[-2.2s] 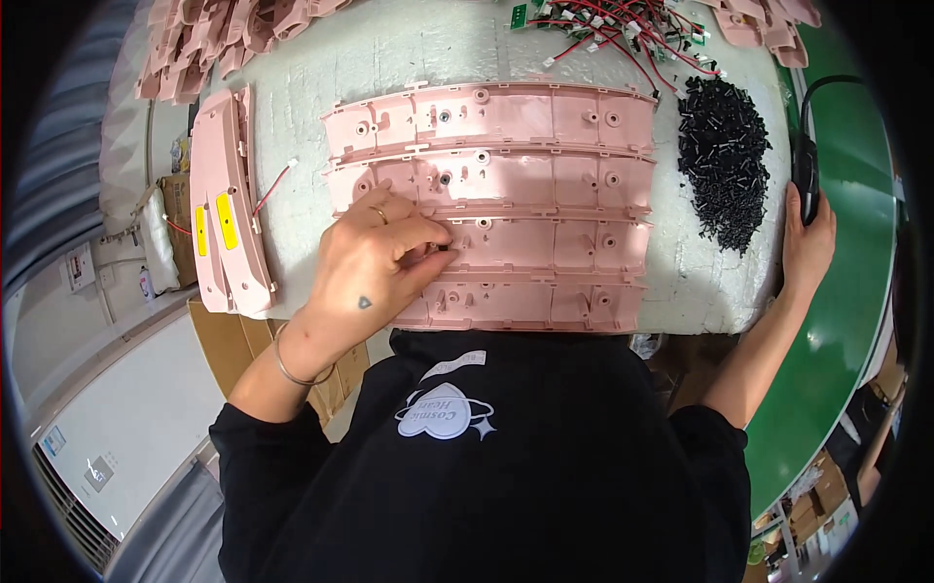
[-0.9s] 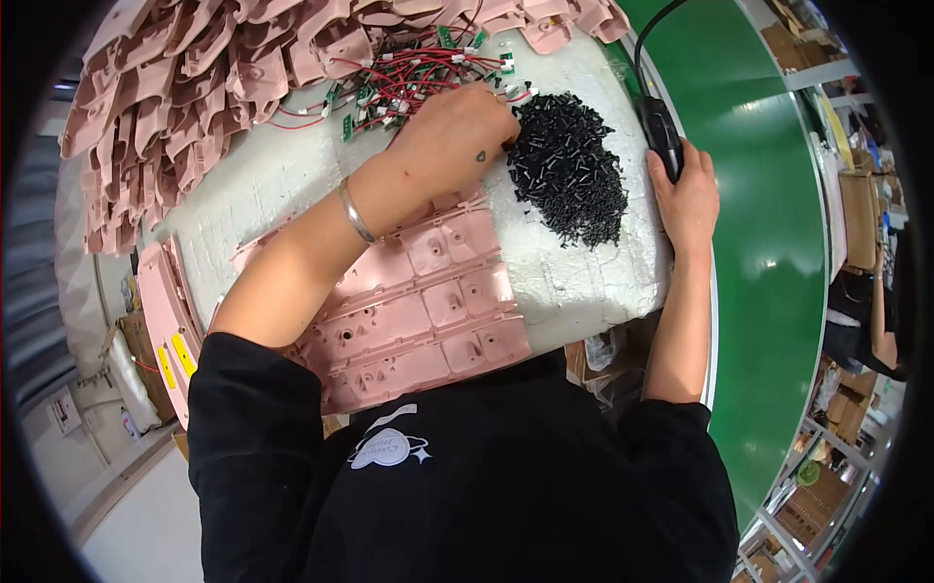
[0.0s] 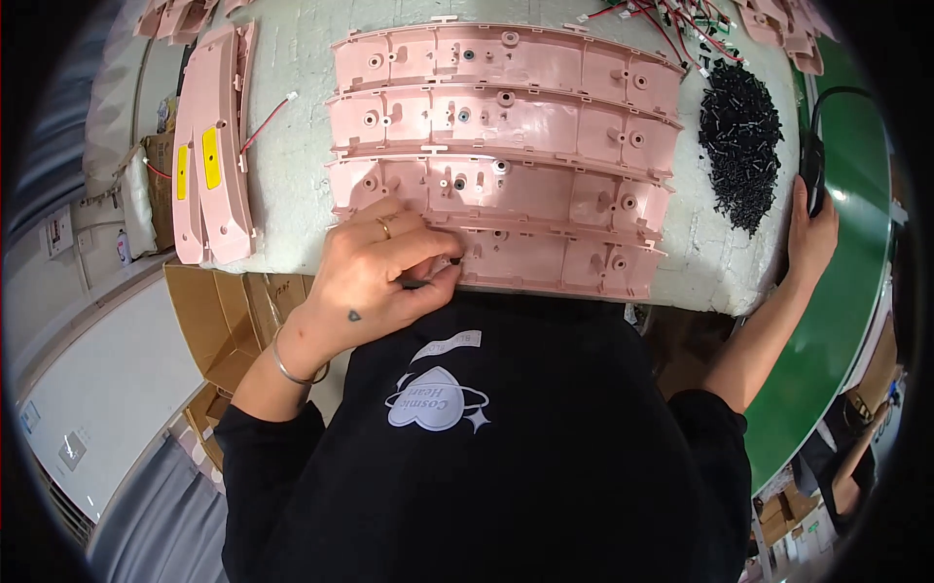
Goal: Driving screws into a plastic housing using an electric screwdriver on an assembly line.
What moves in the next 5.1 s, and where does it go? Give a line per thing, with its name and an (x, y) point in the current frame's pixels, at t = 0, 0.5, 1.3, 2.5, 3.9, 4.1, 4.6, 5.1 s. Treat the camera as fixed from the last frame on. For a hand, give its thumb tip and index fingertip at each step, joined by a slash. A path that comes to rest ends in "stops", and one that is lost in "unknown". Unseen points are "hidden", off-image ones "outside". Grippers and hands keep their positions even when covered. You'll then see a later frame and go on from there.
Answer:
black electric screwdriver: (813, 175) (816, 201) hidden hidden hidden hidden outside (441, 510)
green circuit board with red wire: hidden hidden hidden hidden outside outside (164, 205) (437, 277)
left hand: (439, 265)/(449, 255) (452, 255)/(458, 243) (550, 259)/(570, 238) (688, 210)/(697, 191) outside outside (182, 207)/(162, 167) (452, 279)/(454, 250)

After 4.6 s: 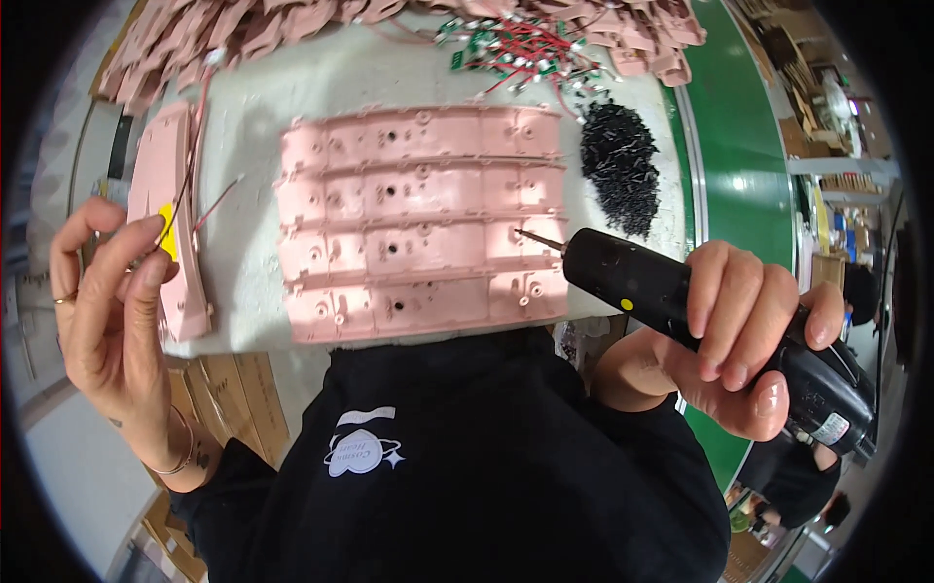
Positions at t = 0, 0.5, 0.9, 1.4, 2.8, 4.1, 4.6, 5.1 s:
black electric screwdriver: (715, 324) (546, 429) (521, 443) (500, 434) (757, 246) (783, 290) (765, 318) (721, 375)
green circuit board with red wire: (155, 251) (400, 316) (420, 310) hidden (410, 303) (403, 306) stops
left hand: (164, 260)/(151, 215) (397, 330)/(397, 301) (412, 319)/(417, 290) (400, 318)/(408, 302) (402, 315)/(406, 301) (617, 192)/(613, 192) (575, 168)/(589, 193) (498, 180)/(531, 197)
right hand: (760, 401)/(820, 333) (552, 512)/(622, 485) (508, 510)/(559, 502) (483, 493)/(523, 486) (740, 218)/(757, 192) (827, 333)/(855, 289) (814, 411)/(852, 370) (761, 516)/(818, 469)

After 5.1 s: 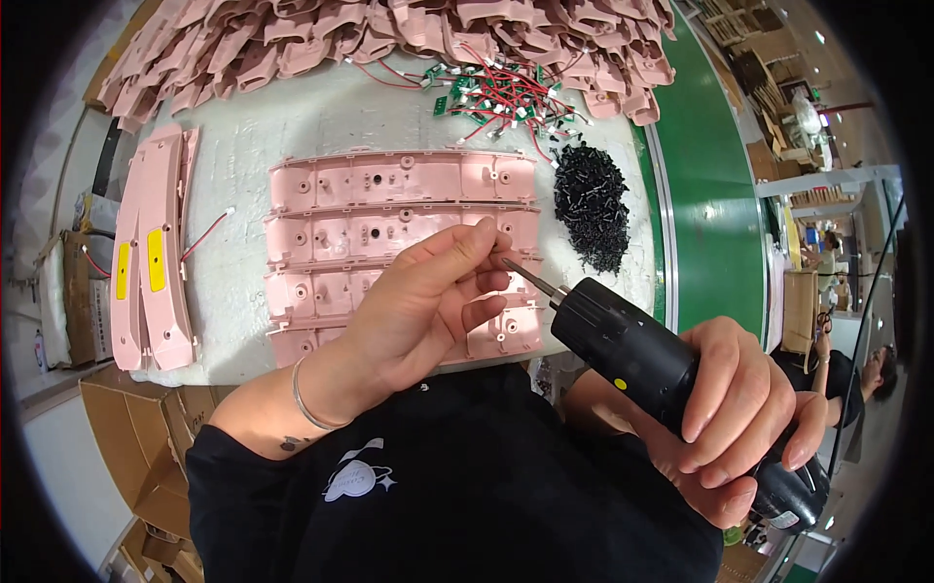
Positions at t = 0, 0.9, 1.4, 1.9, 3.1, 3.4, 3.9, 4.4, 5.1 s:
black electric screwdriver: (686, 391) (600, 413) (444, 450) (401, 459) (699, 276) (716, 309) (742, 322) (731, 328) (593, 388)
left hand: (473, 227)/(504, 242) (385, 362)/(387, 294) (375, 365)/(367, 342) (375, 359)/(370, 352) (358, 346)/(353, 314) (443, 312)/(451, 281) (588, 260)/(592, 245) (573, 259)/(582, 246) (376, 291)/(373, 276)
right hand: (742, 508)/(792, 459) (638, 547)/(720, 505) (434, 532)/(462, 508) (386, 522)/(411, 497) (700, 256)/(713, 228) (744, 304)/(762, 265) (787, 357)/(811, 313) (770, 370)/(797, 333) (625, 477)/(679, 428)

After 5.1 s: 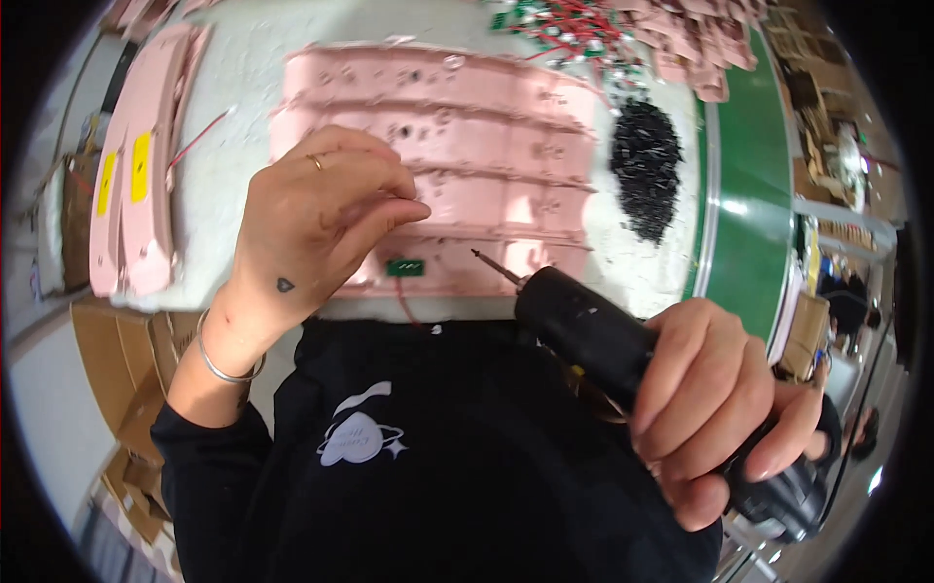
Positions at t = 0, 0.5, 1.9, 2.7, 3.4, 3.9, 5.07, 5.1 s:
black electric screwdriver: (671, 394) (493, 434) (621, 395) (786, 324) (779, 319) (720, 326) (527, 341) (528, 345)
green circuit board with red wire: hidden hidden hidden hidden outside (415, 198) hidden hidden
left hand: (401, 213)/(401, 194) (391, 262)/(380, 242) (398, 258)/(413, 222) (487, 62)/(526, 31) (350, 31)/outside (399, 213)/(401, 201) (399, 234)/(403, 216) (400, 234)/(403, 217)
right hand: (684, 508)/(755, 465) (447, 531)/(519, 518) (643, 559)/(774, 495) (799, 383)/(845, 326) (792, 344)/(826, 289) (741, 396)/(815, 322) (418, 420)/(519, 365) (413, 418)/(513, 367)

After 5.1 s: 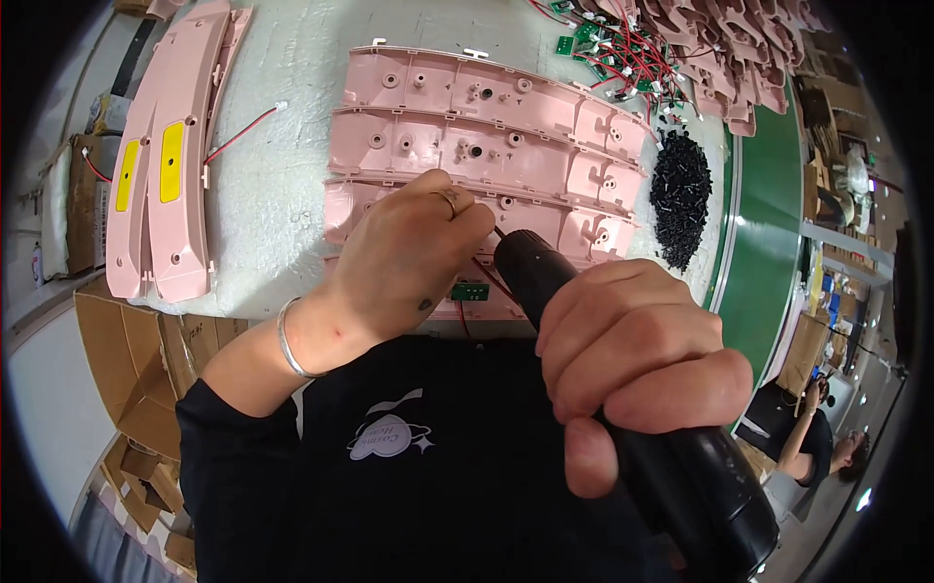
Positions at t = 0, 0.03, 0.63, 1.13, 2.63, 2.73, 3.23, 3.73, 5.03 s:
black electric screwdriver: (635, 386) (637, 389) (787, 349) (775, 342) (775, 399) (776, 392) (772, 383) (755, 413) (620, 355)
left hand: (456, 253)/(465, 238) (458, 253)/(465, 239) (456, 233)/(458, 225) (523, 238)/(538, 221) (611, 257)/(636, 253) (611, 258)/(634, 254) (599, 258)/(630, 238) (546, 269)/(592, 256) (447, 231)/(452, 212)
right hand: (545, 446)/(630, 403) (542, 445)/(627, 406) (783, 338)/(814, 308) (784, 334)/(805, 309) (798, 460)/(831, 429) (801, 452)/(833, 420) (795, 446)/(833, 409) (759, 490)/(815, 460) (598, 417)/(696, 366)

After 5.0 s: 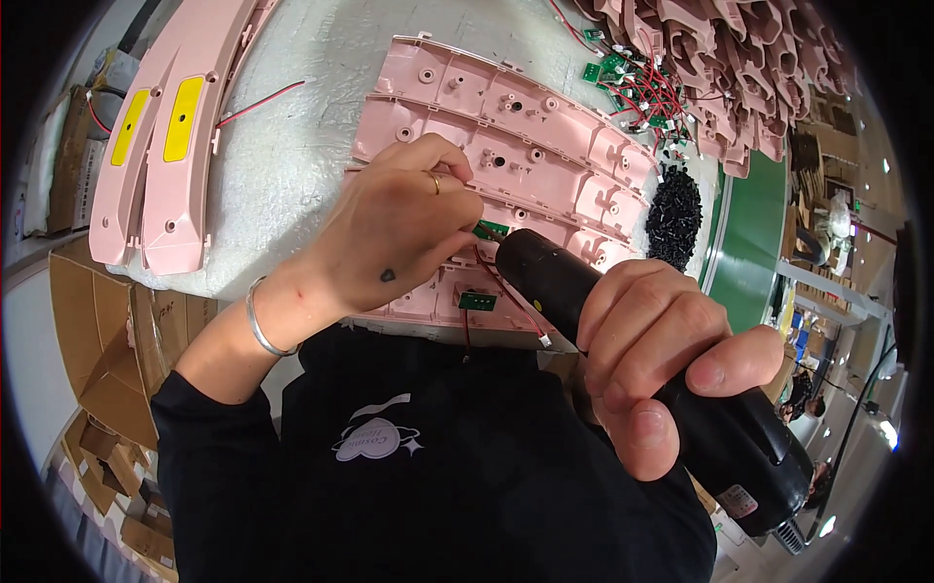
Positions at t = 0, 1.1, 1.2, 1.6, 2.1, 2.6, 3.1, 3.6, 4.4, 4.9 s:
black electric screwdriver: (657, 364) (718, 405) (712, 407) (715, 418) (710, 406) (644, 394) (605, 388) (750, 375) (746, 352) (763, 384)
left hand: (458, 236)/(467, 217) (498, 227)/(506, 207) (487, 221)/(501, 210) (492, 206)/(515, 232) (521, 322)/(518, 283) (470, 212)/(471, 194) (473, 221)/(466, 204) (455, 214)/(462, 198) (515, 275)/(551, 231) (665, 288)/(680, 275)
right hand: (633, 419)/(720, 374) (749, 546)/(812, 496) (739, 551)/(801, 505) (743, 552)/(802, 507) (738, 524)/(798, 478) (599, 459)/(690, 413) (529, 461)/(617, 423) (747, 469)/(793, 425) (753, 336)/(767, 320) (776, 392)/(797, 373)

